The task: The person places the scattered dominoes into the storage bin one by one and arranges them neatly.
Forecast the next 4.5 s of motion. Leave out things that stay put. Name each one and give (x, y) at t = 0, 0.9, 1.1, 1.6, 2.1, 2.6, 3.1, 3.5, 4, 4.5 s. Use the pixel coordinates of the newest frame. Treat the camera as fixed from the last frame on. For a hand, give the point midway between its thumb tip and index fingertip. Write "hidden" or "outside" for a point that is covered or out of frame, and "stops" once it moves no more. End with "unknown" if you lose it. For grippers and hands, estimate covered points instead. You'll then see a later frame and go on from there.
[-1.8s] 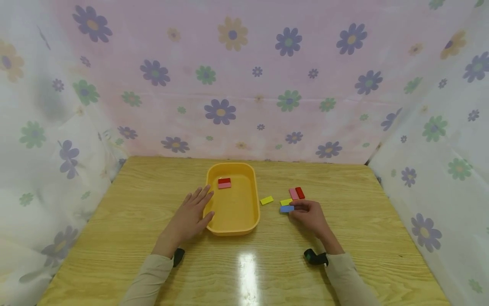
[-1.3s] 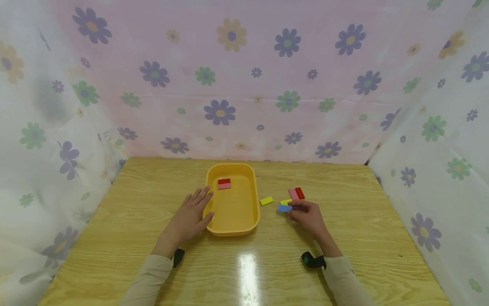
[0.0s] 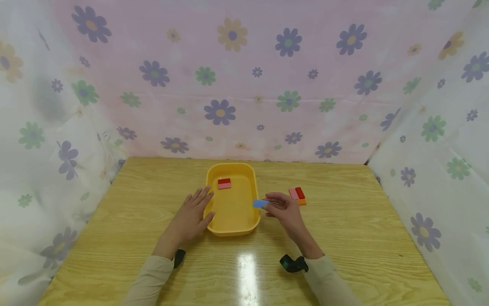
blue domino: (261, 204) (230, 183) (227, 185) (225, 194) stops
right hand: (260, 201) (229, 179) (226, 181) (224, 192) (225, 192) (224, 192) (224, 192) (224, 191) (226, 184) (242, 169)

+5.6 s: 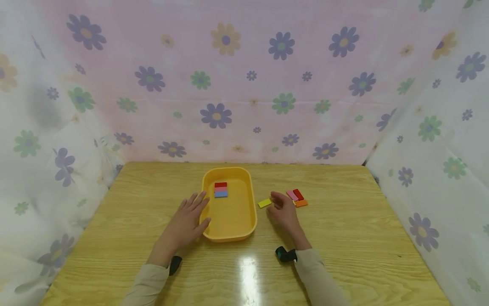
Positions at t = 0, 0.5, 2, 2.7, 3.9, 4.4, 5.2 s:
yellow domino: (264, 203) (264, 204) (262, 204) (262, 204) (246, 205) (237, 203) (219, 190)
right hand: (265, 200) (261, 202) (259, 206) (261, 202) (247, 200) (238, 198) (219, 186)

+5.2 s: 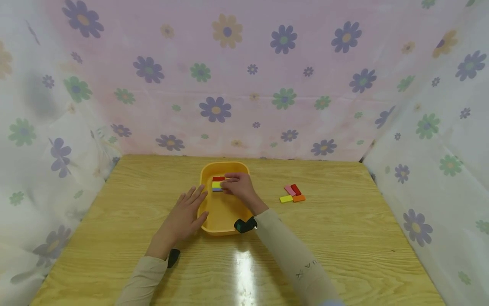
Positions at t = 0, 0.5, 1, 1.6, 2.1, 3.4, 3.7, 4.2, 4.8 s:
yellow domino: (218, 184) (219, 195) stops
right hand: (217, 181) (221, 189) (221, 189) (220, 188) (221, 188) (227, 171) (243, 175) (268, 190) (293, 194)

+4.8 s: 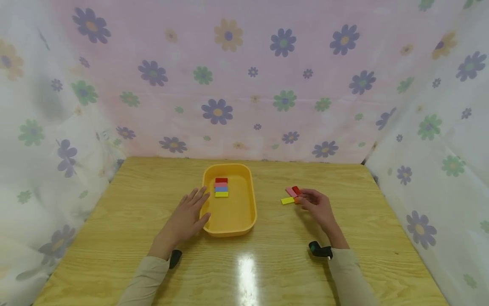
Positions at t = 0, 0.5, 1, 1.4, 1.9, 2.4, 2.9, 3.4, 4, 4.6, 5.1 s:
orange domino: (297, 200) (300, 200) (300, 201) (298, 201) (299, 201) (300, 197) (303, 187) (290, 190) (267, 191) (227, 184) (212, 186)
right hand: (294, 195) (300, 199) (297, 200) (296, 202) (297, 203) (298, 200) (300, 190) (289, 191) (267, 191) (227, 183) (209, 184)

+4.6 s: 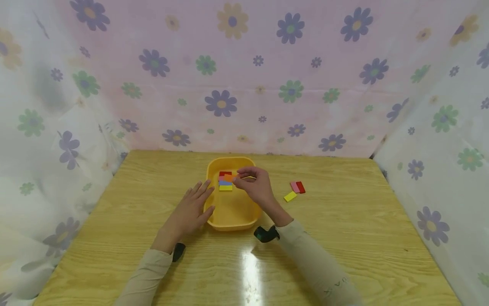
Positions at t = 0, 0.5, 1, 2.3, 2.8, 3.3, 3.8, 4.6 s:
orange domino: (231, 178) (215, 180) (216, 182) (228, 196) stops
right hand: (231, 177) (213, 178) (216, 181) (228, 192) (229, 188) (229, 186) (229, 187) (233, 164)

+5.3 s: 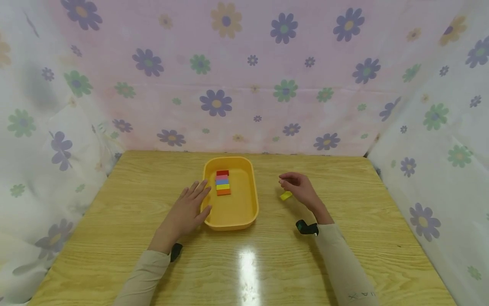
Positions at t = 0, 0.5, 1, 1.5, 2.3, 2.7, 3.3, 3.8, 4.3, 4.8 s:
yellow domino: (286, 196) (286, 196) (288, 202) (287, 201) (288, 193) (287, 192) (275, 203) (268, 204) (259, 199) (243, 193)
right hand: (276, 180) (284, 193) (286, 199) (285, 202) (285, 196) (284, 194) (274, 202) (269, 201) (260, 197) (244, 192)

